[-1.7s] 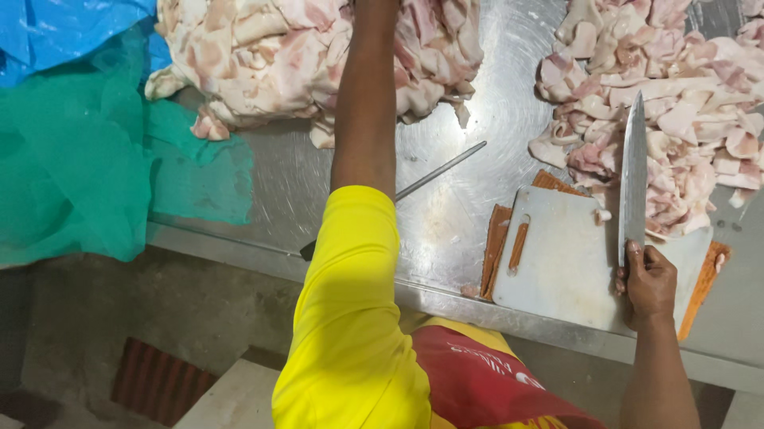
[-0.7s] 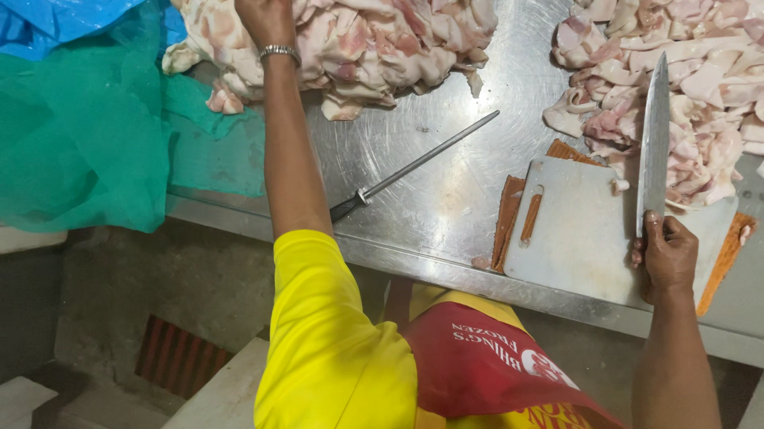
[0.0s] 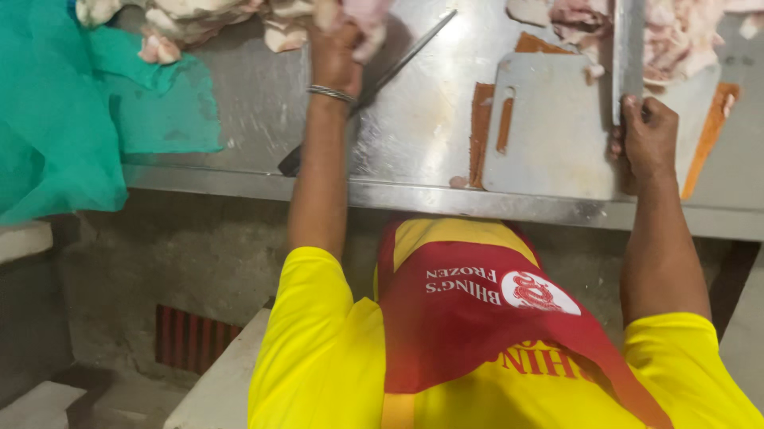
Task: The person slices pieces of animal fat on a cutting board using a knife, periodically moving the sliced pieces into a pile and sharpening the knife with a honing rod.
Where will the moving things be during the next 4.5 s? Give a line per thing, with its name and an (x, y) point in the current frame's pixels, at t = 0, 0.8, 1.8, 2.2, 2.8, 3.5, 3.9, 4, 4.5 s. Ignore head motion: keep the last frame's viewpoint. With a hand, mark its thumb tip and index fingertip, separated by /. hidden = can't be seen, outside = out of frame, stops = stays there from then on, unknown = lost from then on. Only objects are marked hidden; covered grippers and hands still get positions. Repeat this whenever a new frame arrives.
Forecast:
large kitchen knife with wooden handle: (628, 50) (593, 143) (536, 142) (623, 120) (578, 171) (675, 138) (680, 152) (677, 150) (730, 124)
small piece of fat with pink meat: (361, 19) (528, 144) (534, 138) (562, 131) (575, 130) (574, 135) (579, 123) (574, 121) (585, 133)
left hand: (361, 28)/(359, 6) (507, 155)/(489, 116) (517, 160)/(508, 132) (542, 154)/(521, 125) (554, 155)/(536, 130) (540, 160)/(572, 108) (557, 161)/(601, 116) (565, 162)/(592, 114) (592, 171)/(534, 124)
right hand: (626, 98)/(626, 120) (627, 202)/(636, 205) (574, 177)/(585, 171) (625, 168)/(634, 166) (613, 212)/(625, 204) (662, 186)/(665, 186) (667, 215)/(669, 217) (666, 214)/(668, 216) (681, 181)/(691, 176)

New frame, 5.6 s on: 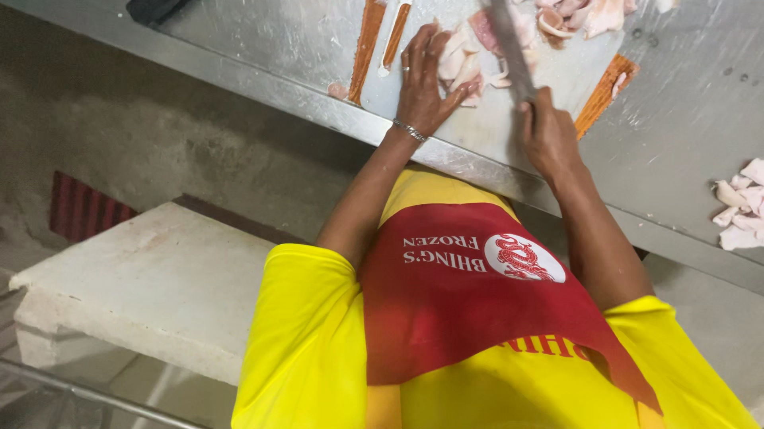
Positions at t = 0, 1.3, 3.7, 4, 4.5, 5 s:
large kitchen knife with wooden handle: (511, 50) outside outside (564, 30) (540, 48) (560, 59)
large sheet of pale pink fat: hidden hidden outside outside (415, 1) (428, 12)
left hand: (469, 86)/(447, 33) outside outside (323, 16)/outside outside outside
right hand: (520, 105)/(532, 100) outside outside (554, 109)/(554, 139) (520, 118)/(519, 138) (532, 120)/(525, 139)

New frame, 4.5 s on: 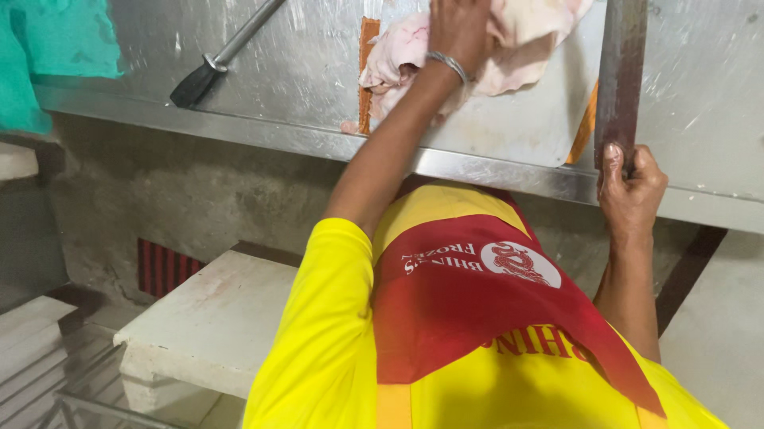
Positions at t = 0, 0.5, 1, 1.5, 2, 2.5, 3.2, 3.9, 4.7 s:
large kitchen knife with wooden handle: (621, 74) (646, 80) (603, 79) (621, 82) (610, 67) (539, 59) (565, 55) (520, 70) (507, 83)
large sheet of pale pink fat: (472, 50) (488, 61) (481, 60) (479, 71) (484, 74) (472, 73) (466, 68) (447, 66) (444, 71)
left hand: (486, 40)/(488, 3) (503, 25)/(510, 20) (490, 117)/(454, 41) (483, 87)/(532, 53) (485, 96)/(512, 78) (496, 129)/(508, 90) (497, 119)/(491, 59) (487, 107)/(468, 56) (481, 118)/(463, 68)
right hand: (609, 147)/(610, 166) (622, 145)/(617, 166) (600, 144)/(603, 152) (616, 145)/(618, 156) (594, 118)/(603, 106) (554, 121)/(570, 100) (562, 115)/(575, 109) (533, 145)/(551, 129) (525, 163)/(540, 143)

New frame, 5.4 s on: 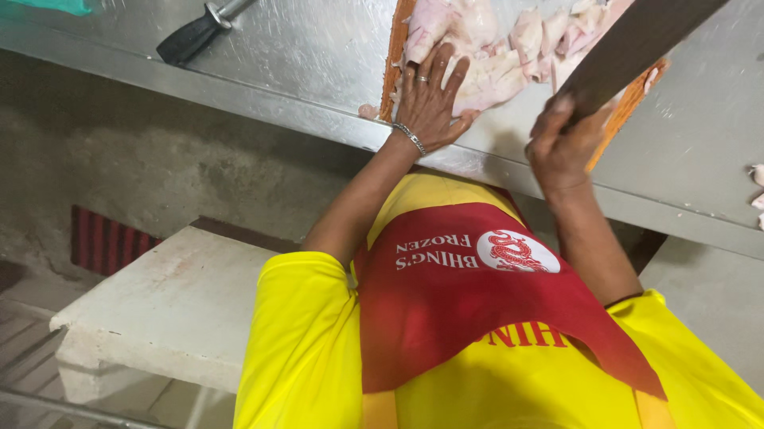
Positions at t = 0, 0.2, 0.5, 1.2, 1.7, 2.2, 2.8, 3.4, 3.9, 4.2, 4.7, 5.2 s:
large kitchen knife with wooden handle: (627, 50) (496, 53) (493, 34) (542, 54) (486, 56) (478, 50) (585, 87) (582, 110) (587, 136) (575, 136) (548, 126) (535, 102)
large sheet of pale pink fat: (463, 57) (459, 54) (456, 52) (455, 54) (448, 52) (441, 55) (436, 64) (430, 65) (456, 67) (454, 65) (448, 75) (452, 75)
left hand: (473, 114)/(462, 59) (475, 116)/(465, 64) (478, 106)/(466, 60) (469, 105)/(478, 61) (468, 105)/(458, 65) (466, 111)/(459, 69) (460, 83)/(441, 52) (448, 86)/(476, 49) (516, 108)/(533, 42) (525, 103)/(525, 62) (535, 99)/(516, 78) (535, 101)/(527, 80)
right hand: (564, 98)/(577, 93) (506, 124)/(522, 110) (507, 93)/(521, 80) (540, 110)/(550, 107) (499, 127)/(514, 116) (489, 103)/(502, 92) (574, 143)/(587, 144) (586, 172)/(592, 176) (585, 199)/(591, 190) (578, 206)/(588, 192) (559, 208)/(569, 186) (536, 197)/(558, 162)

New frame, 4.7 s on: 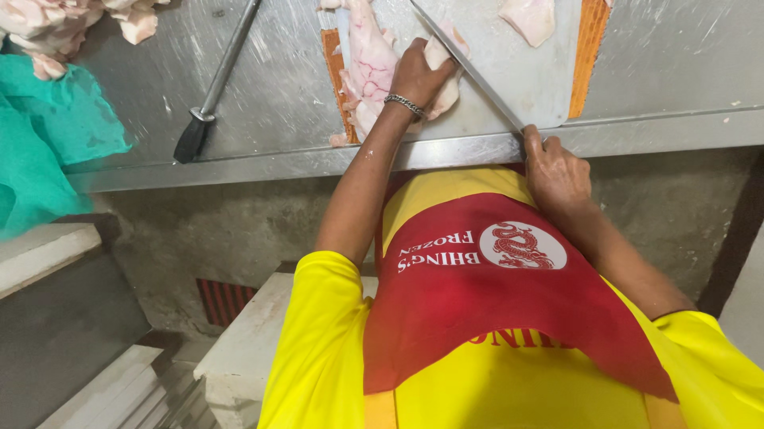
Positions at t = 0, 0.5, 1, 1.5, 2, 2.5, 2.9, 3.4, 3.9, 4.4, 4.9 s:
large kitchen knife with wooden handle: (480, 80) (461, 63) (451, 40) (492, 43) (597, 71) (754, 165) (692, 122) (481, 81) (486, 57) (493, 30) (507, 39)
large sheet of pale pink fat: (392, 74) (395, 72) (395, 79) (360, 82) (360, 82) (360, 82) (360, 82) (335, 72) (345, 73) stops
left hand: (455, 62)/(435, 50) (456, 63)/(447, 46) (457, 80)/(450, 61) (449, 25)/outside (581, 38)/(586, 27) (754, 38)/outside (304, 88)/(238, 91) (309, 99)/(262, 85) (312, 93)/(298, 82) (316, 95)/(292, 76) (321, 99)/(304, 92)
right hand: (533, 155)/(533, 128) (510, 152)/(515, 108) (500, 107)/(495, 67) (519, 107)/(523, 101) (590, 132)/(588, 121) (730, 169)/(737, 171) (663, 143)/(688, 123) (530, 120)/(548, 127) outside (540, 91)/(544, 106) (544, 94)/(546, 113)

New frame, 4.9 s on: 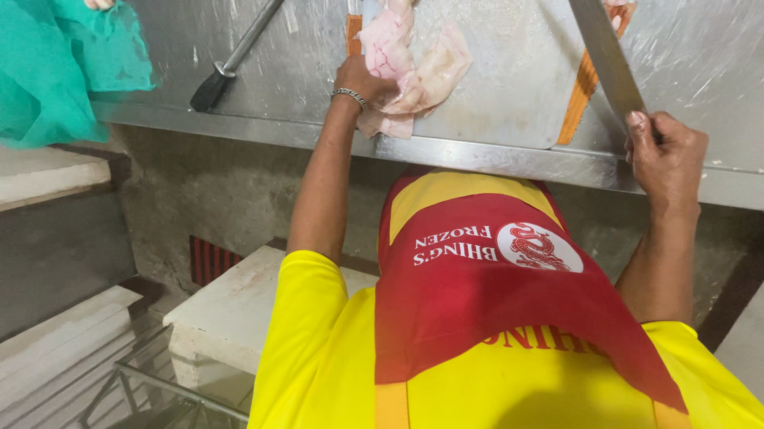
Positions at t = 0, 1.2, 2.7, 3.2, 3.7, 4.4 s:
large kitchen knife with wooden handle: (608, 60) (661, 50) (487, 19) (468, 42) (470, 22) (452, 28)
large sheet of pale pink fat: (408, 72) (463, 65) (448, 66) (449, 66) (440, 71) (431, 74)
left hand: (393, 88)/(376, 79) (465, 90)/(442, 52) (463, 77)/(448, 29) (460, 73)/(433, 42) (461, 67)/(437, 34) (456, 71)/(437, 43)
right hand: (635, 119)/(629, 139) (667, 113)/(658, 131) (504, 61)/(516, 43) (508, 88)/(520, 73) (487, 57)/(497, 50) (488, 78)/(492, 51)

